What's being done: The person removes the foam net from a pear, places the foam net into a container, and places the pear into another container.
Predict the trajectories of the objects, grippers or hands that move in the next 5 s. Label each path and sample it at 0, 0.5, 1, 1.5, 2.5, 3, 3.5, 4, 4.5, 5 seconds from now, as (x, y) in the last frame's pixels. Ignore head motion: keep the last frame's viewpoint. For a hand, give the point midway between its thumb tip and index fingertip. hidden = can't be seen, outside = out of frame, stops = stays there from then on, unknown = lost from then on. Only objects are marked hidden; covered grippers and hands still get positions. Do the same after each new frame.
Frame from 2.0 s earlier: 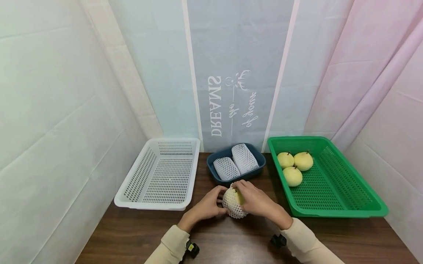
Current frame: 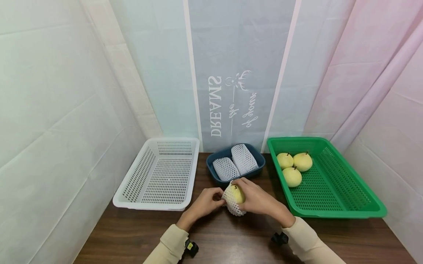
yellow pear: (237, 197) (236, 195) (236, 193) (238, 190) (240, 183) (243, 179) (249, 175) (256, 171) (263, 168) (273, 165)
right hand: (239, 197) (238, 196) (238, 194) (238, 191) (240, 184) (243, 180) (249, 176) (256, 172) (263, 167) (274, 164)

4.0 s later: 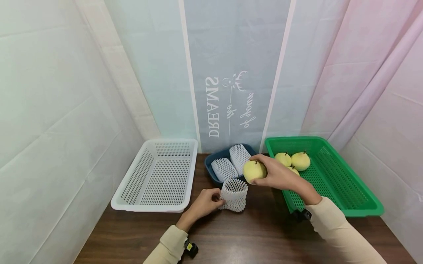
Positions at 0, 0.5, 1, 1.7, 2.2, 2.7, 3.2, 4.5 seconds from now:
yellow pear: (254, 172) (261, 168) (271, 165) (286, 162) (294, 161) (302, 160) (307, 161) (308, 166)
white foam net sleeve: (233, 196) (233, 195) (233, 195) (233, 195) (233, 195) (233, 195) (232, 190) (230, 165)
left hand: (228, 203) (227, 203) (227, 203) (227, 203) (227, 203) (228, 202) (227, 199) (227, 178)
right hand: (254, 172) (261, 167) (272, 164) (286, 160) (295, 159) (304, 158) (310, 159) (312, 163)

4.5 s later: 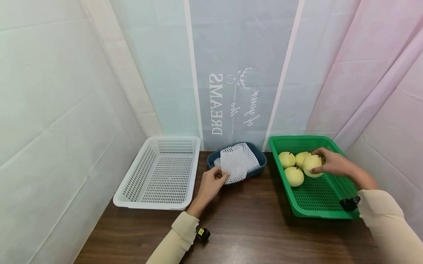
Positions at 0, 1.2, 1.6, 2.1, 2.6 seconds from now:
yellow pear: (313, 166) (313, 173) (312, 175) stops
left hand: (230, 177) (230, 162) (227, 160) (233, 165) (238, 170)
right hand: (317, 163) (317, 172) (317, 174) stops

